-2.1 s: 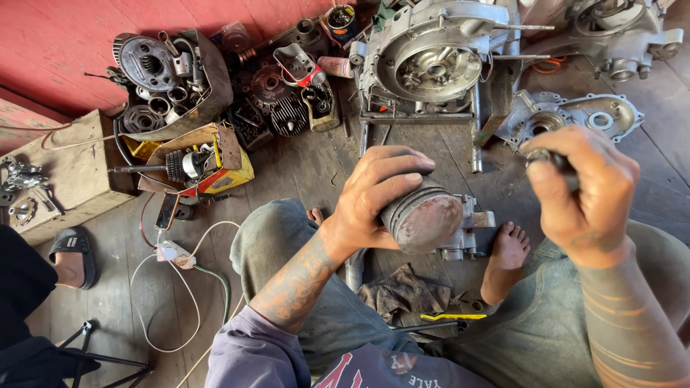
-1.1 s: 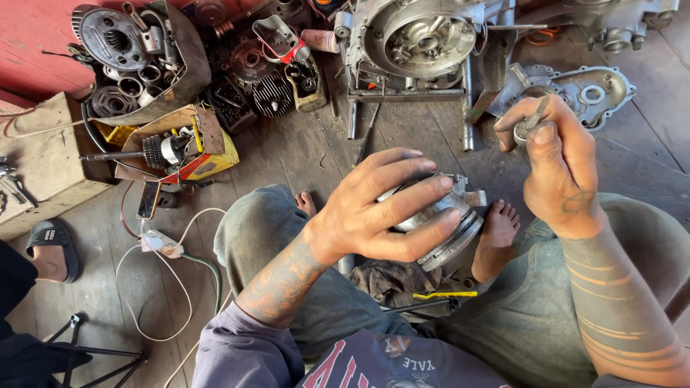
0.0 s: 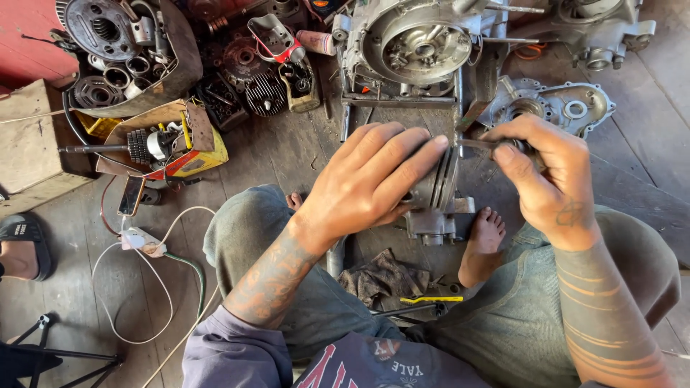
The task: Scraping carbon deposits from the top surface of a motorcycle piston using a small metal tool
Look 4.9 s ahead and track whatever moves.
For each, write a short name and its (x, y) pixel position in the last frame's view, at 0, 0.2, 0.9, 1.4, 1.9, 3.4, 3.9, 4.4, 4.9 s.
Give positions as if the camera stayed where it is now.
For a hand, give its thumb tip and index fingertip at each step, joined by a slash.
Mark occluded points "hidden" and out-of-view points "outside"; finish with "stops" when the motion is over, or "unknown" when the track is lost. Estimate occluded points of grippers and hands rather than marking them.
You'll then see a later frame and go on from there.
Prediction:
grey metal piston: (429, 177) (436, 178) (438, 162) (445, 172) (452, 182) (442, 183) (446, 186) (444, 170) (459, 179)
thin metal scraping tool: (485, 144) (476, 147) (463, 143) (469, 148) (517, 141) (481, 200) (481, 194) (475, 157) (525, 117)
left hand: (420, 205)/(440, 141) (428, 214)/(431, 147) (424, 175)/(437, 130) (442, 188)/(446, 153) (432, 210)/(443, 172) (427, 212)/(432, 170) (434, 214)/(443, 169) (445, 196)/(437, 131) (447, 215)/(470, 147)
right hand: (500, 147)/(486, 141) (491, 139)/(473, 150) (476, 134)/(476, 168) (481, 138)/(473, 155) (497, 141)/(490, 157) (486, 203)/(488, 172) (491, 189)/(503, 167) (488, 152)/(476, 159) (529, 128)/(474, 150)

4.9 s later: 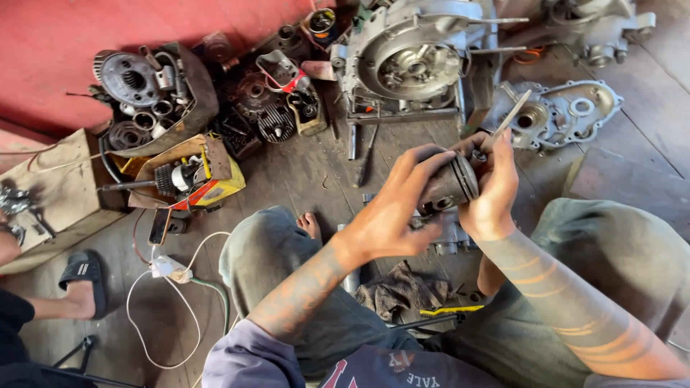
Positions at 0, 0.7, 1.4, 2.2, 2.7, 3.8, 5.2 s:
grey metal piston: (446, 184) (453, 209) (409, 174) (412, 181) (410, 182) (416, 188) (400, 201)
thin metal scraping tool: (507, 121) (483, 154) (505, 143) (488, 156) (473, 154) (474, 159) (429, 200)
left hand: (441, 220)/(452, 153) (441, 213)/(455, 157) (394, 192)/(399, 136) (393, 200)/(399, 145) (394, 202)/(396, 147) (390, 200)/(407, 135) (371, 171)/(396, 151)
right hand: (510, 131)/(464, 156) (498, 143)/(465, 165) (482, 146)/(492, 144) (468, 160)/(490, 143) (472, 156)/(501, 134) (461, 165)/(491, 147) (425, 207)/(453, 182)

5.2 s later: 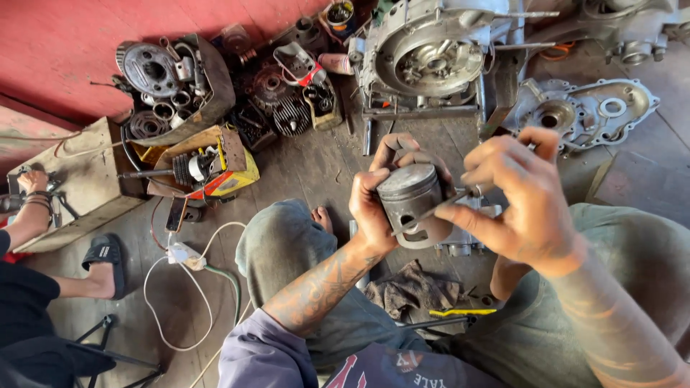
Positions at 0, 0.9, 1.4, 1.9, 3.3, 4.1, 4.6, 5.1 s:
thin metal scraping tool: (444, 205) (466, 174) (467, 176) (469, 183) (442, 212) (446, 204) (443, 209) (438, 216)
left hand: (385, 173)/(412, 153) (390, 170)/(414, 154) (386, 169)/(417, 155) (389, 169)/(420, 159) (399, 165)/(420, 151) stops
right hand: (439, 213)/(471, 187) (463, 177)/(502, 159) (466, 179)/(500, 161) (469, 185)/(496, 166) (440, 216)/(483, 196) (443, 211)/(483, 189) (438, 219)/(480, 196) (431, 222)/(476, 202)

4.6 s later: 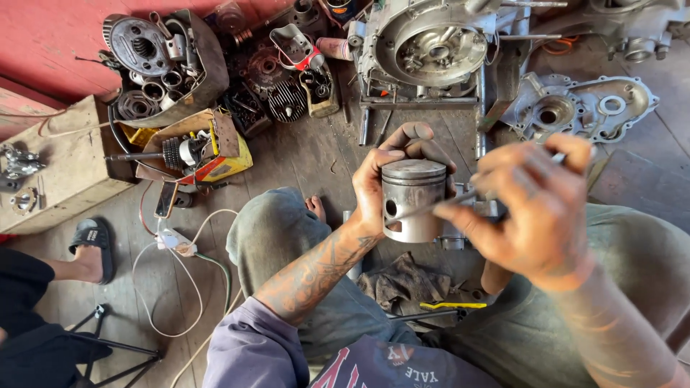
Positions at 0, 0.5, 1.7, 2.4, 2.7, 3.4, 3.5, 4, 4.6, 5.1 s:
grey metal piston: (413, 200) (409, 201) (412, 196) (412, 187) (414, 188) (416, 185) (418, 186) (416, 189) (416, 191) (412, 188)
thin metal scraping tool: (442, 204) (437, 211) (456, 191) (463, 172) (466, 176) (469, 161) (446, 186) (471, 177) (439, 195) (439, 193)
left hand: (397, 154)/(427, 140) (395, 153)/(427, 142) (391, 151)/(419, 144) (387, 154)/(430, 126) (396, 148)/(433, 117) (396, 150)/(417, 122) (398, 150)/(414, 124) (397, 154)/(412, 126) (399, 154)/(416, 133) (392, 156)/(405, 133)
right hand: (436, 214)/(481, 192) (429, 217)/(477, 198) (439, 199)/(483, 184) (457, 175)/(509, 166) (448, 184)/(494, 169) (463, 162)/(510, 156) (435, 193)/(482, 177) (449, 188)/(491, 168) (431, 199)/(476, 181) (433, 193)/(478, 179)

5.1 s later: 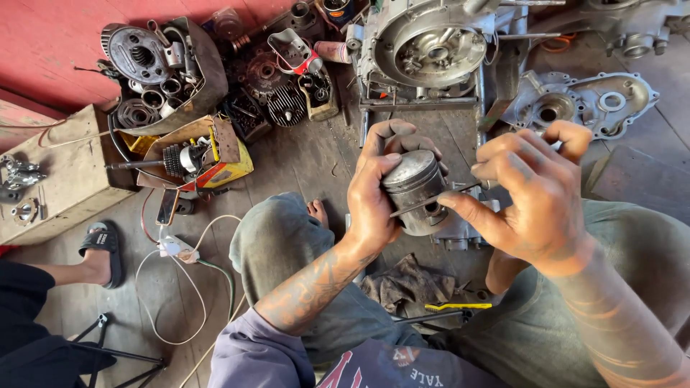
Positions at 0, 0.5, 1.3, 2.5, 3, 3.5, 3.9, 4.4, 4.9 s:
grey metal piston: (416, 192) (414, 197) (418, 205) (442, 187) (447, 178) (438, 178) (422, 181) (422, 187) (420, 188)
thin metal scraping tool: (444, 196) (456, 190) (461, 194) (451, 196) (457, 189) (462, 183) (482, 160) (488, 162) (468, 175)
left hand: (396, 161)/(408, 137) (392, 161)/(407, 141) (401, 164)/(419, 151) (417, 147)/(435, 130) (426, 141)/(438, 126) (411, 145)/(424, 128) (399, 146)/(407, 134) (401, 154)/(411, 138) (401, 156)/(410, 144)
right hand: (438, 197)/(483, 182) (445, 197)/(488, 178) (449, 203)/(488, 182) (438, 159)/(415, 140) unknown

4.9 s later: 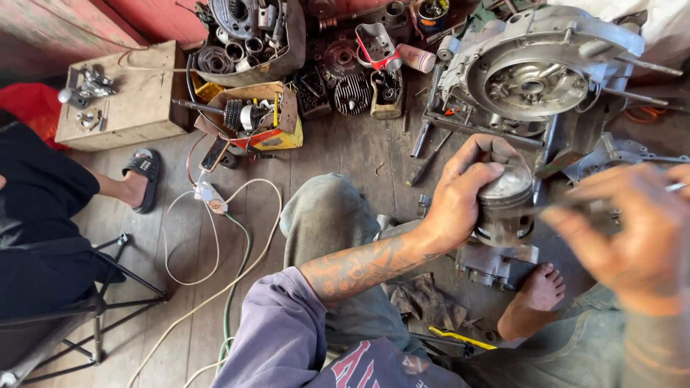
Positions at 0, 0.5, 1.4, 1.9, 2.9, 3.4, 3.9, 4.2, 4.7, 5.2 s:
grey metal piston: (503, 204) (503, 204) (511, 206) (511, 209) (512, 208) (515, 203) (511, 208) (513, 204) (511, 201) (520, 207)
thin metal scraping tool: (555, 207) (537, 219) (568, 209) (585, 204) (573, 206) (585, 207) (566, 213) (582, 205) (580, 203) (586, 201)
left hand: (495, 168)/(508, 159) (494, 169)/(504, 161) (499, 166)/(515, 161) (504, 167)/(517, 163) (516, 167)/(524, 164) (517, 165)/(531, 152) (514, 167)/(526, 154) (511, 163)/(532, 142) (518, 154)/(518, 133) (525, 161)/(529, 149)
right hand: (545, 205)/(574, 197) (521, 221)/(547, 214) (565, 205)/(602, 200) (585, 201)/(621, 196) (575, 201)/(615, 197) (580, 200)/(617, 197) (554, 211)/(593, 204) (580, 203)/(625, 201) (581, 196)/(626, 197) (572, 198)/(616, 199)

